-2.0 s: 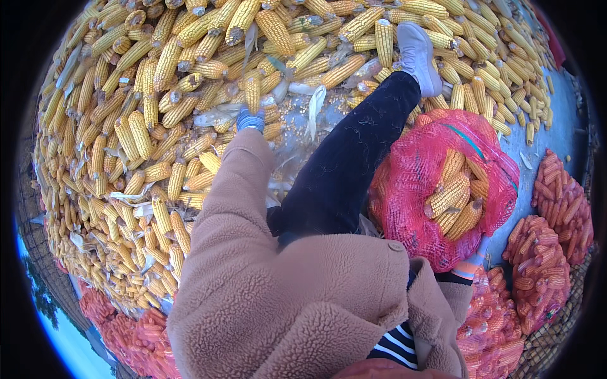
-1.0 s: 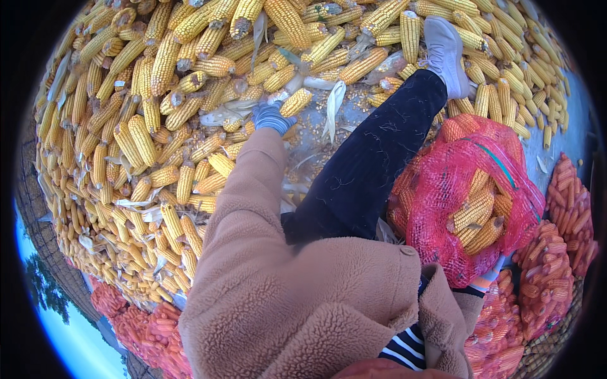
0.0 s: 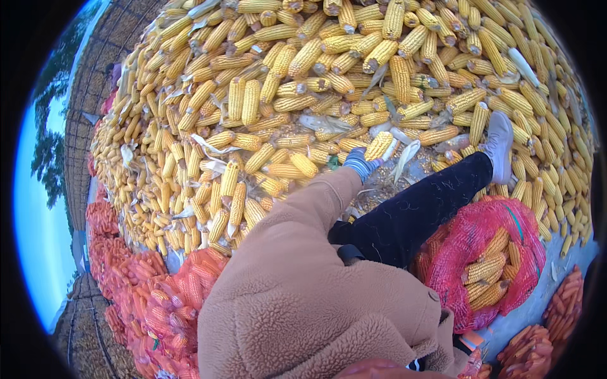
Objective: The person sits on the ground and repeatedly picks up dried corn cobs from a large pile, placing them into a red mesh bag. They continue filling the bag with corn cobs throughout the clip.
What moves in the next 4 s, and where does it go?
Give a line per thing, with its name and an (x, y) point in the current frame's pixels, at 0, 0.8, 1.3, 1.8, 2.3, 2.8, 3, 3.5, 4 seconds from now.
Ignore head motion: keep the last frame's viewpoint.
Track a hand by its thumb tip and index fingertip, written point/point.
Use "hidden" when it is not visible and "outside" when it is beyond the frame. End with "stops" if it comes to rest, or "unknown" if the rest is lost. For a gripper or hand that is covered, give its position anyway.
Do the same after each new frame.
red mesh bag: (484, 261) (483, 271) (493, 275) (487, 263) (487, 268) (484, 267) (484, 267) (489, 277) (487, 268)
short yellow corn cob: (378, 147) (473, 307) (479, 288) (479, 288) (479, 288) (479, 288) (479, 288) (479, 288) hidden
pair of yellow corn cobs: hidden hidden hidden hidden (322, 170) (328, 175) (324, 173) (448, 203) (481, 283)
left hand: (386, 165)/(367, 150) (463, 318)/(483, 297) (478, 290)/(495, 279) (318, 161)/(324, 144) (314, 180)/(322, 156) (325, 166)/(315, 153) (325, 177)/(311, 161) (435, 235)/(452, 205) (475, 269)/(486, 255)
right hand: (509, 303)/(505, 285) (498, 332)/(498, 313) (515, 346)/(515, 331) (510, 312)/(507, 300) (508, 313)/(507, 304) (503, 312)/(503, 304) (501, 311)/(498, 298) (519, 328)/(520, 312) (506, 316)/(503, 302)

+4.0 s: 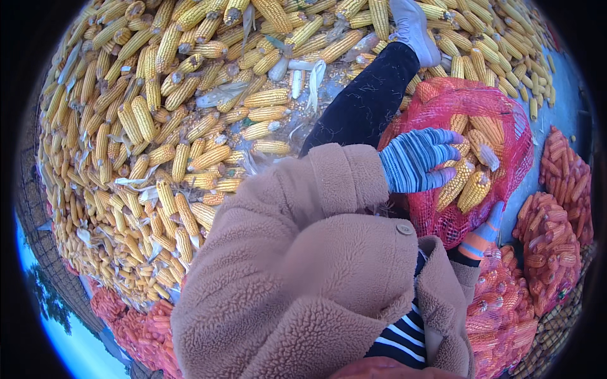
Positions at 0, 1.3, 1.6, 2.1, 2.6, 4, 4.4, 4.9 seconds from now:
red mesh bag: (460, 161) (453, 156) (448, 153) (447, 151) (444, 152) (458, 170) (485, 185) (498, 180)
handful of yellow corn cobs: (260, 130) (270, 142) (285, 157) (287, 153) (268, 139) (471, 178) (471, 178) hidden
left hand: (445, 171)/(452, 151) (274, 161)/(262, 144) (279, 174)/(283, 153) (282, 163)/(279, 143) (273, 153)/(257, 137) (413, 123)/(400, 99) (465, 114)/(465, 114) (489, 91)/(490, 95)
right hand: (504, 206)/(494, 190) (487, 203)/(494, 188) (477, 198)/(486, 187) (475, 194)/(477, 187) (470, 196)/(473, 187) (491, 218)/(506, 209) (514, 224)/(525, 212) (543, 214)/(538, 193)

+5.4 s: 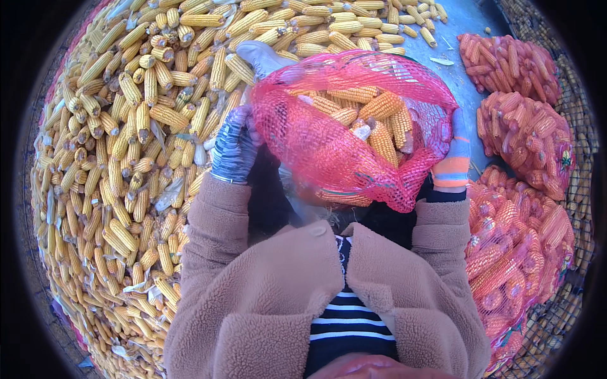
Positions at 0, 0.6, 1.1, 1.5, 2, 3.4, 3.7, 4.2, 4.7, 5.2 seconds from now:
red mesh bag: (353, 128) (361, 137) (378, 138) (376, 139) (372, 139) (344, 137) (357, 132) (357, 136) (342, 156) (348, 144)
pair of long corn cobs: (206, 186) (206, 186) (206, 186) (208, 186) (212, 182) (333, 150) (378, 119) stops
left hand: (238, 107)/(257, 99) (197, 224)/(199, 223) (209, 195)/(209, 190) (212, 199)/(208, 195) (214, 192)/(205, 178) (319, 149)/(345, 143) (381, 139)/(377, 131) (299, 132)/(254, 106) (233, 124)/(270, 101) (256, 125)/(267, 107)
right hand: (458, 113)/(439, 103) (409, 145)/(415, 130) (425, 152)/(430, 133) (418, 154)/(426, 130) (417, 150)/(422, 131) (428, 127)/(435, 114) (447, 124)/(430, 114) (454, 129)/(437, 119) (471, 146)/(453, 133) (457, 131)/(442, 121)

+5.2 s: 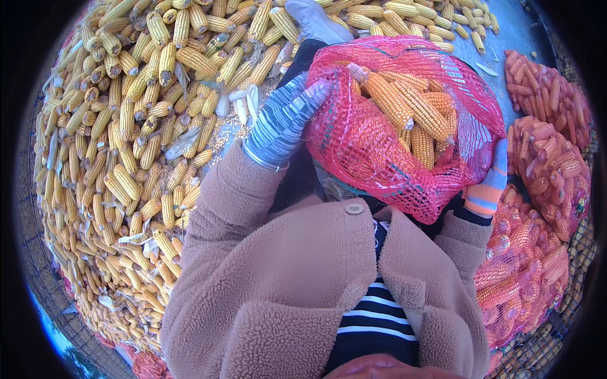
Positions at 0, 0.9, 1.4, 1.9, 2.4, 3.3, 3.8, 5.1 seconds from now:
red mesh bag: (402, 128) (389, 114) (394, 114) (369, 121) (452, 158) (391, 132) (383, 128) (382, 117)
dried corn husk with stalk: hidden (247, 194) (212, 152) (198, 136) (399, 87) (522, 343) stops
pair of pale yellow corn cobs: hidden (217, 214) (217, 214) hidden hidden hidden hidden (266, 198)
left hand: (319, 82)/(328, 66) (252, 216)/(248, 196) (206, 168)/(202, 171) (188, 143)/(194, 138) (365, 130)/(360, 92) (298, 121)/(305, 114) (194, 149)/(194, 144) (262, 216)/(257, 198)
right hand: (502, 146)/(490, 131) (452, 149)/(449, 123) (448, 152)/(447, 129) (434, 145)/(448, 134) (388, 150)/(425, 110) (565, 255)/(567, 246) (472, 148)/(484, 137) (456, 139)/(459, 129)

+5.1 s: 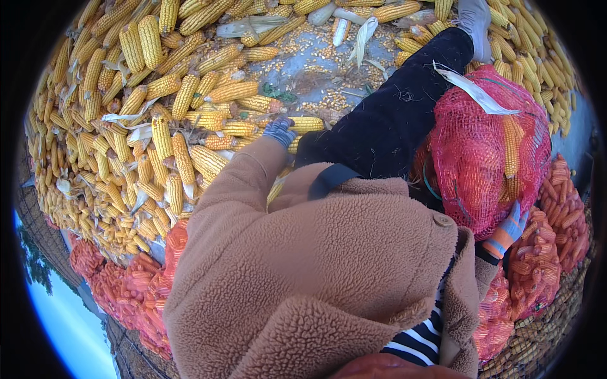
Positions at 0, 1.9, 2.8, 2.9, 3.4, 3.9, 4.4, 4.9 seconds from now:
red mesh bag: (488, 152) (499, 187) (489, 162) (489, 163) (488, 161) (486, 163) (489, 162) (498, 179)
pair of pale yellow corn cobs: (302, 131) (500, 199) (505, 198) stops
pair of golden corn cobs: hidden hidden hidden hidden (254, 96) (254, 93) (257, 95) (278, 97)
left hand: (291, 148)/(295, 126) (480, 191)/(495, 170) (225, 128)/(215, 109) (219, 126)/(217, 108) (261, 120)/(245, 94) (253, 115)/(237, 92) (256, 110)/(238, 91) (290, 118)/(264, 100)
right hand: (514, 205)/(519, 199) (529, 239)/(529, 220) (530, 223)/(535, 214) (528, 225)/(534, 215) (531, 222)/(529, 210) (529, 222)/(526, 210) (525, 220)/(520, 206) (528, 226)/(528, 212)

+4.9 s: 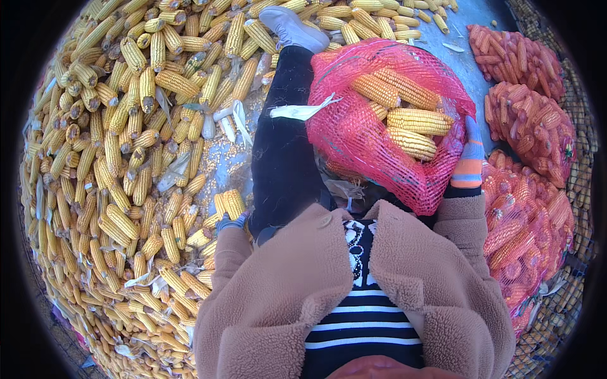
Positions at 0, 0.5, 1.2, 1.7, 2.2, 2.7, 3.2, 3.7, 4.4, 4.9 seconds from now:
red mesh bag: (389, 123) (397, 123) (411, 114) (402, 115) (401, 117) (402, 138) (377, 131) (373, 117) (375, 106) (377, 103)
pair of golden corn cobs: (229, 205) (301, 134) (379, 118) stops
left hand: (248, 212)/(225, 212) (301, 200)/(301, 126) (389, 122)/(367, 77) (335, 116)/(294, 97) (315, 85)/(317, 81) (303, 79)/(313, 76) (267, 105)/(276, 97) (195, 271)/(190, 277) (220, 258)/(215, 276) (221, 253)/(217, 267)
right hand: (468, 119)/(457, 108) (473, 123)/(464, 114) (486, 134)/(479, 123) (463, 141)/(471, 126) (459, 155)/(470, 130) (474, 140)/(475, 124) (470, 117)/(457, 106) (447, 116)/(435, 111) (444, 118)/(435, 109) (442, 117)/(433, 108)

